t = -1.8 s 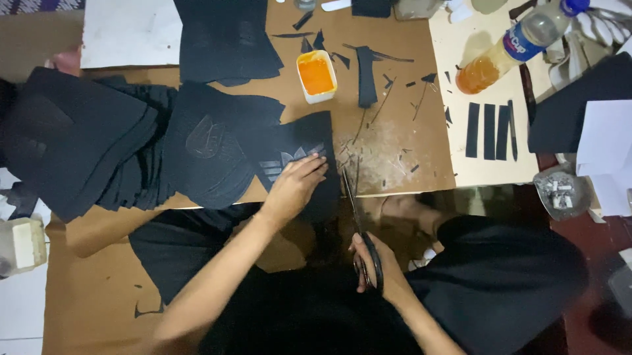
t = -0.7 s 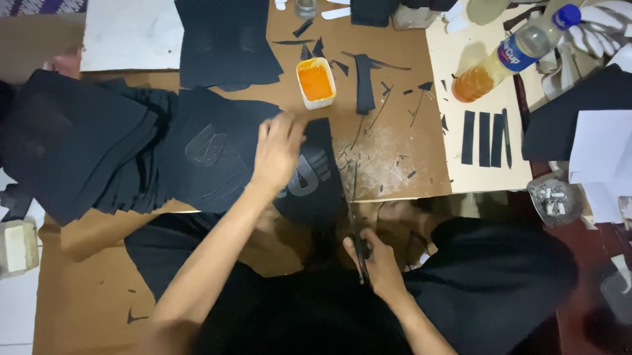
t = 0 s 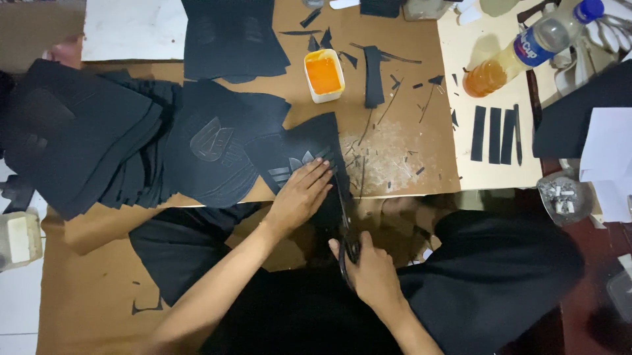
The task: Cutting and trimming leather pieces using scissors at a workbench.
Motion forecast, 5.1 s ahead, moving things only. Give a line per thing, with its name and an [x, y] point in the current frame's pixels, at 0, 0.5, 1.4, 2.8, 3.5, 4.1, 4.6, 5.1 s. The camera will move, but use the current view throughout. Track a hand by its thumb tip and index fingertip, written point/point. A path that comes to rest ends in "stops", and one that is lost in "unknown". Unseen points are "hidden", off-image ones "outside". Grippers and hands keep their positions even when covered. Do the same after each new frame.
black metal scissors: [347, 225] [345, 219] [345, 219] [342, 217] [364, 220] [347, 214] [347, 204] [343, 200]
left hand: [330, 188]/[333, 171] [328, 187]/[332, 173] [329, 187]/[331, 173] [328, 186]/[331, 173] [329, 186]/[334, 168] [322, 177]/[327, 162] stops
right hand: [332, 243]/[353, 254] [330, 239]/[357, 245] [328, 241]/[358, 246] [323, 235]/[350, 245] [347, 237]/[361, 238] [332, 236]/[350, 244] [334, 220]/[362, 220] [329, 210]/[350, 220]

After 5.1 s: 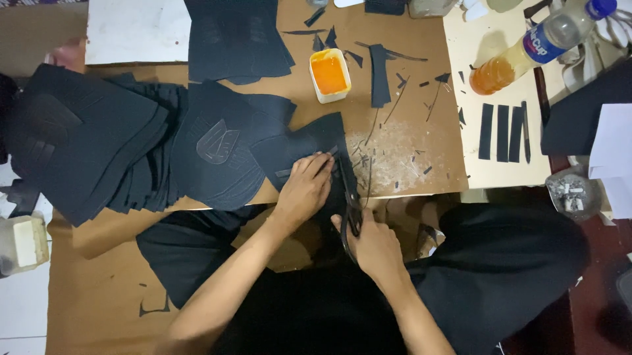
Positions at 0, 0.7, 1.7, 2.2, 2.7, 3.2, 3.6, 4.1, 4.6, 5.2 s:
black metal scissors: [352, 202] [352, 201] [354, 200] [369, 200] [420, 139] stops
left hand: [328, 178]/[334, 161] [327, 179]/[334, 161] [323, 171]/[329, 151] [329, 175]/[337, 149] [348, 190]/[338, 154] [343, 183]/[339, 153] [339, 190]/[333, 159] [341, 191]/[334, 160] [339, 194]/[338, 166] [303, 193]/[261, 179]
right hand: [338, 212]/[359, 221] [350, 223]/[359, 218] [339, 216]/[360, 222] [354, 221]/[370, 222] [414, 161]/[438, 154] [409, 160]/[438, 146] [338, 172]/[336, 140] [346, 183]/[333, 142] [353, 181]/[337, 138] [344, 181]/[360, 152]

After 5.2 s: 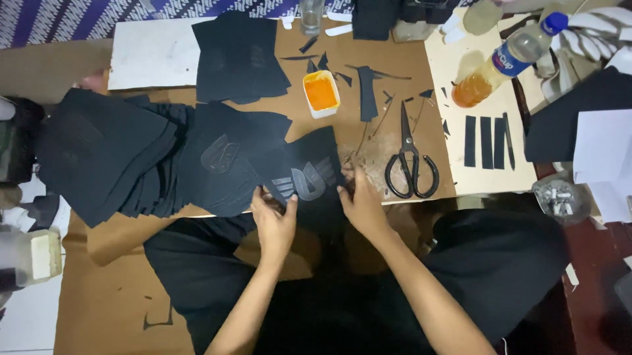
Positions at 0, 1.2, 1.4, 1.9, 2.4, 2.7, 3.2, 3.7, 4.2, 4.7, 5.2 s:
black leather panel with winged emblem: [305, 177] [322, 184] [323, 185] [324, 187] [328, 189] [330, 189] [329, 193] [328, 192] [328, 188] [325, 187] [322, 184]
left hand: [297, 200]/[259, 188] [307, 197]/[302, 188] [312, 199]/[302, 185] [307, 183]/[301, 189] [300, 177]/[300, 182] [298, 175]/[303, 178] [314, 194]/[308, 187] [315, 207]/[303, 189] [315, 188]/[309, 190] [303, 178]/[304, 186] [285, 171]/[290, 178]
right hand: [334, 188]/[349, 162] [338, 195]/[343, 179] [340, 199]/[345, 182] [346, 190]/[353, 182] [347, 181]/[355, 177] [356, 186]/[362, 182] [347, 205]/[352, 188] [345, 214]/[353, 191] [346, 189]/[357, 182] [344, 183]/[355, 182] [343, 195]/[346, 186]

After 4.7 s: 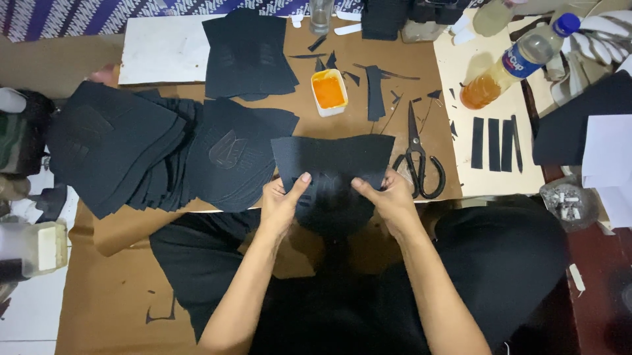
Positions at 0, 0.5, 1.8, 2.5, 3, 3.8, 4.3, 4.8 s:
black leather panel with winged emblem: [331, 183] [328, 181] [311, 170] [123, 113] [117, 139] stops
left hand: [310, 174]/[310, 182] [292, 166]/[297, 174] [282, 177]/[272, 150] [86, 133]/[62, 133] [90, 125]/[27, 115] [361, 154]/[359, 149] [336, 155]/[341, 161] [324, 167]/[318, 186]
right hand: [352, 179]/[362, 179] [350, 191]/[353, 182] [323, 192]/[338, 171] [300, 208]/[300, 185] [350, 178]/[353, 173] [386, 163]/[357, 150] [382, 167]/[344, 157] [401, 149]/[397, 156]

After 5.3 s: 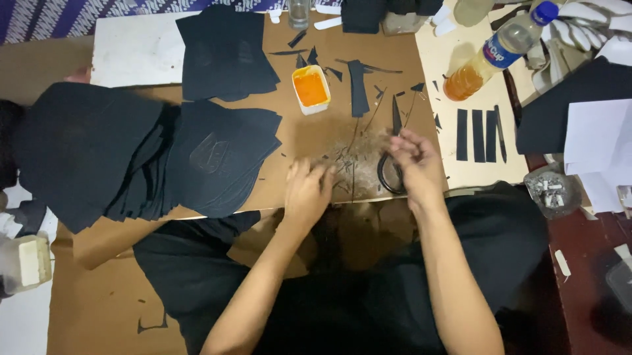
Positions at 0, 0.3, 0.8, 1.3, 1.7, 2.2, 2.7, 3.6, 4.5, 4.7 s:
narrow black leather strip: [461, 135] [461, 135] [461, 135] [461, 135] [461, 135] [461, 135] [455, 131] [357, 159] [357, 153] [356, 149]
left hand: [332, 172]/[325, 176] [353, 180]/[359, 157] [336, 167]/[333, 151] [330, 160]/[331, 159] [350, 170]/[338, 160] [350, 234]/[338, 234] [344, 228]/[340, 244] [364, 154]/[360, 133] [359, 178]/[353, 146] [357, 171]/[353, 139]
right hand: [391, 147]/[403, 133] [393, 152]/[399, 136] [426, 142]/[436, 128] [397, 169]/[415, 157] [401, 161]/[423, 150] [451, 148]/[450, 142] [457, 138]/[463, 131] [369, 179]/[376, 158] [400, 168]/[419, 152] [406, 160]/[409, 163]

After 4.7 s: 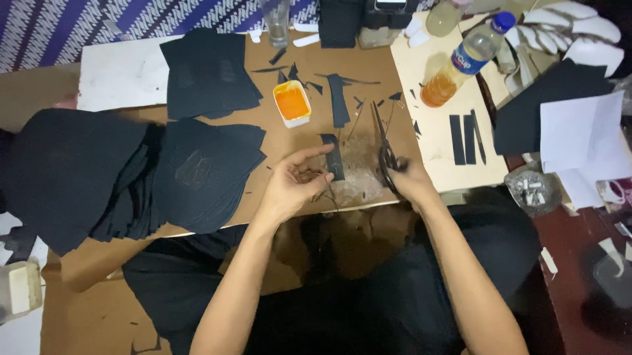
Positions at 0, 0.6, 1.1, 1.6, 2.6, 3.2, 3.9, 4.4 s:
black metal scissors: [384, 150] [400, 175] [378, 185] [399, 171] [358, 231] [348, 225] stops
narrow black leather strip: [334, 158] [340, 187] [332, 207] [352, 188] [339, 153] [341, 163] stops
left hand: [335, 179]/[330, 149] [323, 196]/[337, 184] [333, 216]/[351, 202] [350, 207]/[349, 189] [335, 165]/[335, 144] [337, 178]/[339, 156] stops
right hand: [387, 167]/[391, 169] [378, 184]/[372, 184] [343, 221]/[355, 212] [358, 183]/[377, 179] [352, 243]/[346, 249] [338, 243]/[340, 252] [339, 244]/[335, 248] [337, 240]/[337, 246]

